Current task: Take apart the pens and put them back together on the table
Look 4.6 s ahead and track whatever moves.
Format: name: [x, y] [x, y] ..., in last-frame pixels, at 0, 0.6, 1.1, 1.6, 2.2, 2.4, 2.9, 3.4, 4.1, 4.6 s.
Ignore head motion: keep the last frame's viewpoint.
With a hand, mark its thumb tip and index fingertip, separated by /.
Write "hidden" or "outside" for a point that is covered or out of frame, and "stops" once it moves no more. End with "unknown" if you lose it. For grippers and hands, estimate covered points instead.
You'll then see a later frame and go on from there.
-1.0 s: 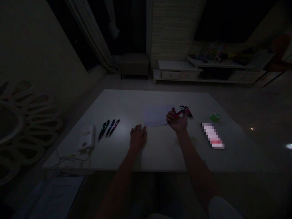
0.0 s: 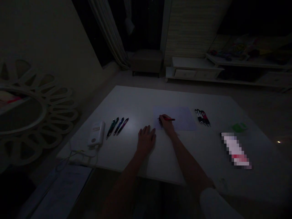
red pen: [167, 119] [165, 119] [165, 119] [175, 121] [214, 117] [211, 118] stops
purple pen: [122, 126] [122, 126] [122, 126] [122, 126] [122, 126] [122, 126] [122, 126] [123, 127] [152, 136] [168, 148]
left hand: [155, 136]/[155, 129] [155, 136]/[156, 129] [155, 136]/[156, 130] [155, 135]/[155, 129] [154, 135]/[155, 129] [154, 134]/[155, 129] [154, 134]/[155, 128] [124, 135]/[125, 133] [150, 143]/[150, 143] [166, 151]/[170, 149]
right hand: [161, 115]/[160, 118] [160, 120]/[159, 122] [160, 120]/[159, 123] [171, 124]/[175, 116] [212, 118]/[212, 116] [209, 117]/[208, 117] [198, 131]/[199, 125] [183, 156]/[183, 148] [177, 153]/[171, 148] [173, 150]/[171, 153]

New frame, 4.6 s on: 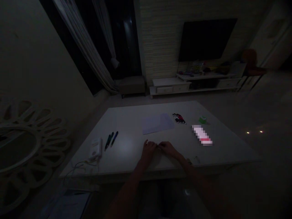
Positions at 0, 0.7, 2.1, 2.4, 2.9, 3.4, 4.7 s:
right hand: [158, 145]/[158, 149] [157, 144]/[158, 146] [158, 143]/[159, 146] [159, 143]/[159, 145] [159, 142]/[159, 145] [159, 142]/[159, 144] [160, 143]/[160, 143]

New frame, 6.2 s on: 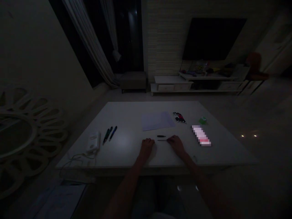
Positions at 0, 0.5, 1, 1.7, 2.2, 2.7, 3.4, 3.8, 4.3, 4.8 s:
thin pen ink refill: [163, 140] [161, 139] [161, 139] [161, 139] [161, 139] [161, 139] [161, 140] [157, 141] stops
left hand: [152, 145]/[154, 144] [154, 146]/[158, 142] [145, 145]/[148, 141] [126, 145]/[128, 141] [128, 145]/[130, 141] [159, 145]/[160, 144] [152, 142]/[153, 142] [154, 145]/[155, 144] stops
right hand: [168, 140]/[167, 141] [172, 142]/[171, 140] [177, 143]/[175, 142] [185, 145]/[184, 138] [185, 145]/[184, 138] [181, 144]/[179, 143] [163, 140]/[163, 140] [157, 142]/[156, 143] [157, 142]/[157, 143] [158, 144]/[158, 140]

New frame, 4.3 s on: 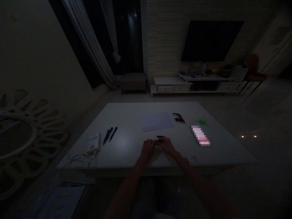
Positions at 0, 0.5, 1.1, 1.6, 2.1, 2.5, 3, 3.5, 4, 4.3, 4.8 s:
right hand: [157, 142]/[156, 143] [158, 144]/[157, 140] [160, 137]/[160, 137] [160, 140]/[159, 140] [158, 141]/[157, 141] [161, 136]/[162, 134] [164, 139]/[162, 138] [162, 139]/[160, 139] [154, 144]/[154, 140] [158, 141]/[159, 142] [159, 138]/[161, 145]

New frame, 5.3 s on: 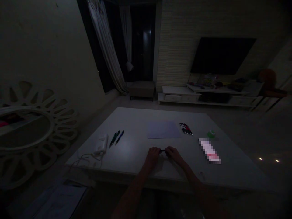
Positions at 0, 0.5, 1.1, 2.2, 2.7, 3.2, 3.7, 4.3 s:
purple pen: [160, 150] [160, 151] [161, 152] [182, 142] [176, 133] [174, 131] stops
left hand: [159, 153]/[160, 153] [159, 154]/[160, 153] [160, 154]/[161, 153] [154, 147]/[155, 143] [151, 144]/[150, 138] stops
right hand: [165, 147]/[167, 154] [164, 149]/[166, 154] [165, 148]/[168, 156] [179, 145]/[180, 146] [183, 126]/[180, 133] [180, 128]/[176, 131] [179, 128]/[174, 129] [179, 129]/[174, 128]

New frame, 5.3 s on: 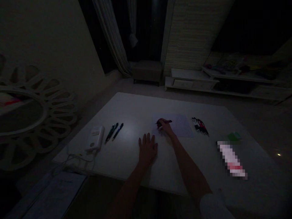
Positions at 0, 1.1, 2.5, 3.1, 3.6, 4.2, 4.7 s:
purple pen: [165, 123] [168, 124] [208, 129] stops
dark green pen: [110, 133] [110, 133] [110, 133] [110, 133] [111, 131] [118, 125] [164, 150]
left hand: [156, 144]/[154, 136] [156, 144]/[154, 136] [156, 143]/[154, 136] [116, 137]/[114, 136] [113, 135]/[112, 136] [121, 132]/[121, 134] [167, 153]/[166, 151]
right hand: [158, 120]/[158, 124] [162, 124]/[164, 119] [194, 140]/[193, 136] [182, 158]/[182, 151] [182, 157]/[182, 152] [182, 156]/[180, 152] [172, 157]/[170, 160]

